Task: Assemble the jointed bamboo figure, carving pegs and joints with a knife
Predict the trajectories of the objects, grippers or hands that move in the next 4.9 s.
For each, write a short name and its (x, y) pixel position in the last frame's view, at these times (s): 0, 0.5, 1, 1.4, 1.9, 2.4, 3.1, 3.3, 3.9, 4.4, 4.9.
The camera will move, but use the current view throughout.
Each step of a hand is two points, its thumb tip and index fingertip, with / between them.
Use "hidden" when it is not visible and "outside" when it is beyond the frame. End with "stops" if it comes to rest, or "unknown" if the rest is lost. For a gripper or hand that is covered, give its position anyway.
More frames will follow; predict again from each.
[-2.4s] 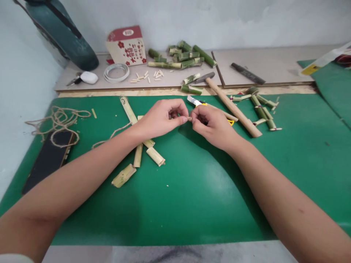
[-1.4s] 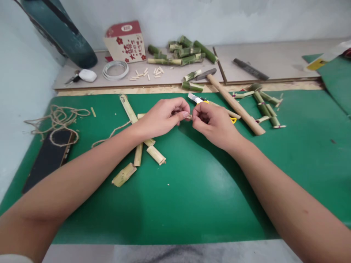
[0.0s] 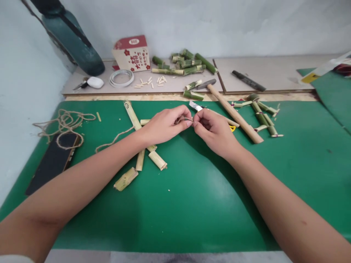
right hand: (191, 124)/(196, 127) (191, 123)/(192, 122) (188, 123)/(189, 121) (190, 122)/(188, 122) (188, 121)/(189, 122) (191, 123)/(192, 128) (194, 128)/(199, 131) (196, 128)/(201, 131) (194, 123)/(201, 128) (195, 118)/(193, 131) (197, 123)/(201, 135)

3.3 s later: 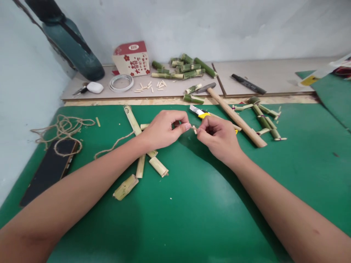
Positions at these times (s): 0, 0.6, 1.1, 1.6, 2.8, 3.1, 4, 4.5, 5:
left hand: (189, 125)/(185, 130) (190, 122)/(185, 127) (193, 122)/(190, 128) (192, 127)/(188, 131) (168, 104)/(173, 102) (134, 123)/(139, 115) (153, 130)/(155, 123) (144, 130)/(149, 126) (144, 129)/(150, 126)
right hand: (197, 133)/(202, 136) (195, 128)/(202, 133) (196, 123)/(195, 136) (198, 128)/(203, 140) (195, 125)/(201, 136) (200, 120)/(204, 136) (189, 134)/(190, 134) (199, 124)/(198, 134) (189, 138)/(188, 133)

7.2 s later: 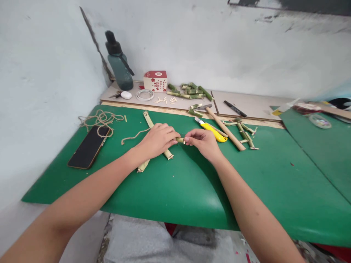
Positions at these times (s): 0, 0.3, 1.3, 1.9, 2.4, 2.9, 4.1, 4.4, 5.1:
jointed bamboo figure strung on twine: (156, 141) (157, 141) (158, 137) (158, 138) (158, 138) (157, 141) (163, 144) stops
left hand: (177, 142)/(179, 139) (177, 142)/(178, 137) (159, 126)/(161, 127) (159, 131)/(161, 132) (157, 132)/(159, 132) (159, 127)/(161, 129) (168, 127)/(173, 125) (167, 129)/(172, 127) (168, 131)/(166, 134)
right hand: (182, 139)/(186, 140) (183, 136)/(184, 136) (189, 142)/(194, 139) (196, 136)/(194, 135) (193, 136)/(192, 135) (193, 136)/(191, 135) (191, 138)/(188, 137) stops

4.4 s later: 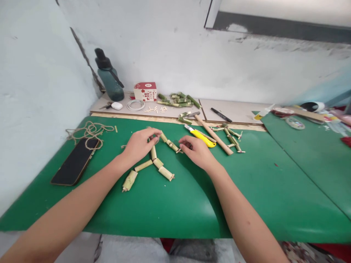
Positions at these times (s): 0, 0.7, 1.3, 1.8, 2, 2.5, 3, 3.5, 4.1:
left hand: (157, 138)/(162, 135) (158, 140)/(156, 143) (154, 142)/(162, 139) (148, 145)/(147, 147) (143, 139)/(144, 140) (148, 131)/(149, 128) (147, 128)/(145, 125) (149, 127)/(148, 125) (168, 162)/(170, 159)
right hand: (181, 145)/(178, 144) (181, 145)/(178, 144) (180, 144)/(177, 143) (174, 147)/(171, 139) (174, 148)/(171, 138) (170, 151)/(169, 137) (170, 154)/(168, 139) (174, 149)/(172, 144) (164, 155)/(159, 155)

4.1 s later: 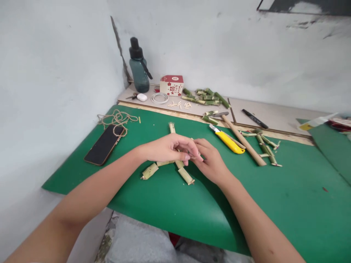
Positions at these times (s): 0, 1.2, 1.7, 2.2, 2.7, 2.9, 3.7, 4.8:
jointed bamboo figure strung on twine: (175, 151) (186, 162) (180, 146) (180, 141) (180, 139) (177, 138) (177, 137) (171, 134)
left hand: (196, 162)/(198, 160) (191, 151)/(191, 153) (183, 134)/(181, 136) (179, 128)/(178, 129) (180, 127)/(178, 128) (176, 127)/(174, 129) (170, 121)/(170, 123) (160, 117)/(164, 117)
right hand: (188, 154)/(183, 153) (195, 148)/(191, 143) (204, 149)/(200, 141) (202, 150)/(201, 139) (210, 140)/(206, 136) (205, 144)/(203, 138) (214, 140)/(208, 137) (198, 144)/(194, 141)

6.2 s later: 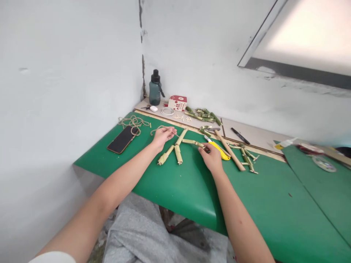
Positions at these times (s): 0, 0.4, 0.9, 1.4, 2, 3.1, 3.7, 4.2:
short green bamboo tube: hidden hidden hidden hidden (205, 115) (192, 142) (186, 142) (186, 142)
left hand: (173, 128)/(174, 129) (164, 126)/(163, 124) (160, 126)/(148, 113) (163, 126)/(152, 113) (174, 130)/(171, 116) (189, 148)/(191, 135) stops
right hand: (199, 147)/(199, 146) (198, 148)/(198, 144) (202, 147)/(204, 140) (215, 130)/(217, 123) (205, 120)/(203, 119) (194, 141)/(194, 139) (190, 144)/(190, 141) (191, 144)/(192, 141)

